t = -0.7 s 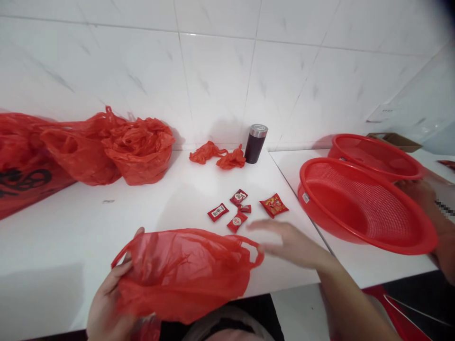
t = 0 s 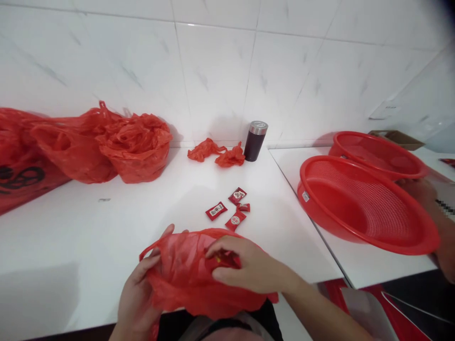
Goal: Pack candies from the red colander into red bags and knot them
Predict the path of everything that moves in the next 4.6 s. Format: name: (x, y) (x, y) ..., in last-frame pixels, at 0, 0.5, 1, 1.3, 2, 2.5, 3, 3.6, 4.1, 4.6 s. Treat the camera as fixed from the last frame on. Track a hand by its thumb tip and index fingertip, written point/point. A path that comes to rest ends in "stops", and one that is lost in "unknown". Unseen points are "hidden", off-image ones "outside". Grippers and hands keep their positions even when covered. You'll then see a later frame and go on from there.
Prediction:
red plastic bag: (203, 275) (204, 260) (202, 261) (203, 265) (202, 265) (204, 262) (203, 267) (199, 269) (208, 260) (201, 215)
large red and gold candy packet: (224, 259) (223, 248) (222, 248) (221, 249) (219, 249) (218, 248) (217, 251) (219, 249) (206, 240) (182, 223)
red candy with rectangular white label: (216, 210) (216, 210) (216, 210) (216, 210) (216, 211) (197, 262) (192, 276) (193, 279) hidden hidden
dark red candy with white flower label: (237, 195) (237, 195) (237, 195) (235, 196) (193, 257) (190, 256) (190, 258) (192, 258) hidden hidden
small dark red candy: (244, 207) (244, 206) (201, 264) (193, 274) (194, 275) hidden hidden hidden hidden hidden
red candy with round logo: (235, 221) (235, 221) (235, 221) (235, 221) hidden hidden (243, 211) (205, 279) hidden hidden
left hand: (162, 254)/(164, 230) (158, 255)/(163, 240) (160, 258)/(158, 236) (165, 268)/(155, 239) (165, 263)/(161, 235) (166, 260)/(164, 233) (162, 270)/(163, 239) (162, 286)/(161, 281) (87, 226)/(96, 211) (97, 181)/(94, 163)
right hand: (223, 267)/(213, 251) (244, 209)/(241, 198) (225, 219)/(220, 209) (241, 197)/(234, 193) (221, 212)/(213, 202) (219, 221)/(214, 215) (242, 213)/(240, 212) (248, 269)/(239, 253) (283, 162)/(283, 151) (285, 159)/(284, 149)

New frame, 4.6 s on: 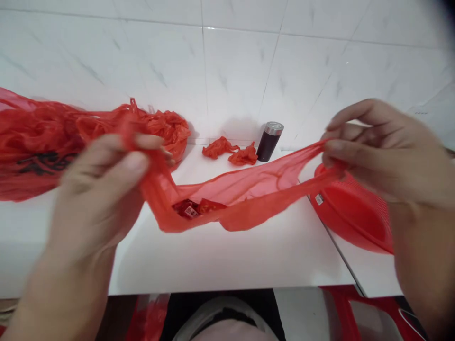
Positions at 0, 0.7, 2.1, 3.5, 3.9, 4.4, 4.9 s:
red plastic bag: (227, 199) (236, 232) (248, 222) (233, 225) (229, 234) (221, 226) (224, 227)
left hand: (155, 160)/(151, 147) (203, 241)/(195, 225) (209, 173)/(200, 199) (216, 200)/(227, 196) (220, 207)/(228, 194) (185, 215)/(191, 214) (202, 203)/(204, 206)
right hand: (306, 156)/(304, 147) (301, 192)/(299, 184) (332, 165)/(336, 147) (231, 193)/(219, 190) (242, 189)/(239, 195) (258, 201)/(255, 201) (249, 220)/(244, 219)

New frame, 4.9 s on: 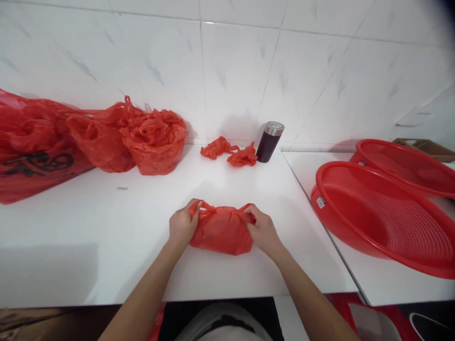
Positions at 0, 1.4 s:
left hand: (199, 205)/(201, 208) (187, 200)/(187, 198)
right hand: (248, 223)/(243, 222) (250, 211)/(262, 221)

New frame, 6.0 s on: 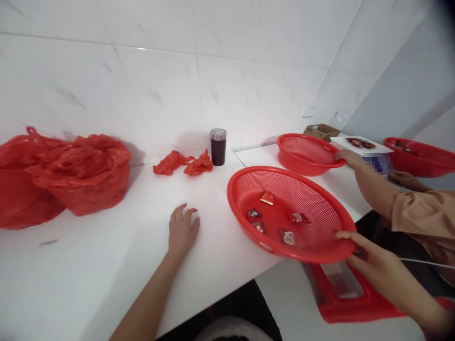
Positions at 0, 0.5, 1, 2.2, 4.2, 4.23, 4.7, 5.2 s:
red plastic bag: (199, 166) (199, 166) (188, 165) (183, 199) (195, 235) (194, 237) (198, 245) (224, 265)
red plastic colander: (290, 214) (278, 186) stops
large red and gold candy packet: (267, 198) (276, 183) (276, 183) (276, 183) (276, 183) (276, 183) (276, 183) hidden
small dark wrapped candy: (254, 215) (251, 178) stops
dark red candy packet: (259, 227) (249, 187) stops
red and white wrapped candy: (299, 218) (286, 203) stops
left hand: (196, 218)/(196, 211) (192, 218)/(195, 212) (182, 211)/(182, 205) (167, 211)/(164, 198) (181, 239)/(185, 228) (172, 239)/(179, 230) (145, 257)/(162, 243) (176, 271)/(179, 240)
right hand: (340, 250)/(336, 236) (226, 198)/(223, 196) (196, 169)/(197, 168) (198, 207)/(198, 202) (203, 245)/(200, 235) (203, 245)/(200, 235) (233, 202)/(233, 191) (251, 182)/(250, 170)

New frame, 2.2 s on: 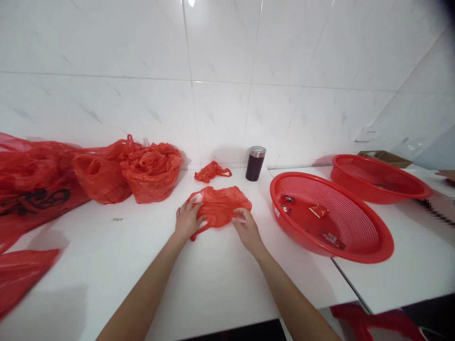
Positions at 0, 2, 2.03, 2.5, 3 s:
red plastic bag: (219, 207) (227, 245) (226, 247) (231, 256) (259, 286)
left hand: (203, 214)/(202, 202) (217, 245)/(221, 235) (208, 243)/(214, 236) (188, 253)/(202, 244) (215, 275)/(218, 246)
right hand: (234, 218)/(234, 212) (233, 258)/(231, 247) (233, 258)/(231, 247) (271, 221)/(270, 210) (289, 203)/(289, 191)

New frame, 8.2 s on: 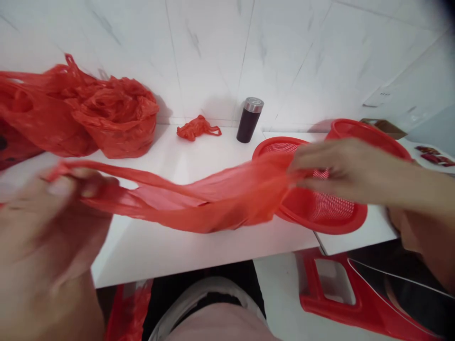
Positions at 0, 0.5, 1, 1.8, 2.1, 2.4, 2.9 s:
red plastic bag: (206, 201) (180, 187) (172, 176) (144, 183) (159, 207) (163, 208) (179, 209)
right hand: (290, 191)/(297, 195) (276, 143)/(269, 147) (272, 118)/(268, 132) (241, 121)/(262, 109) (122, 123)/(101, 109) (175, 152)/(178, 150) (192, 160)/(179, 153)

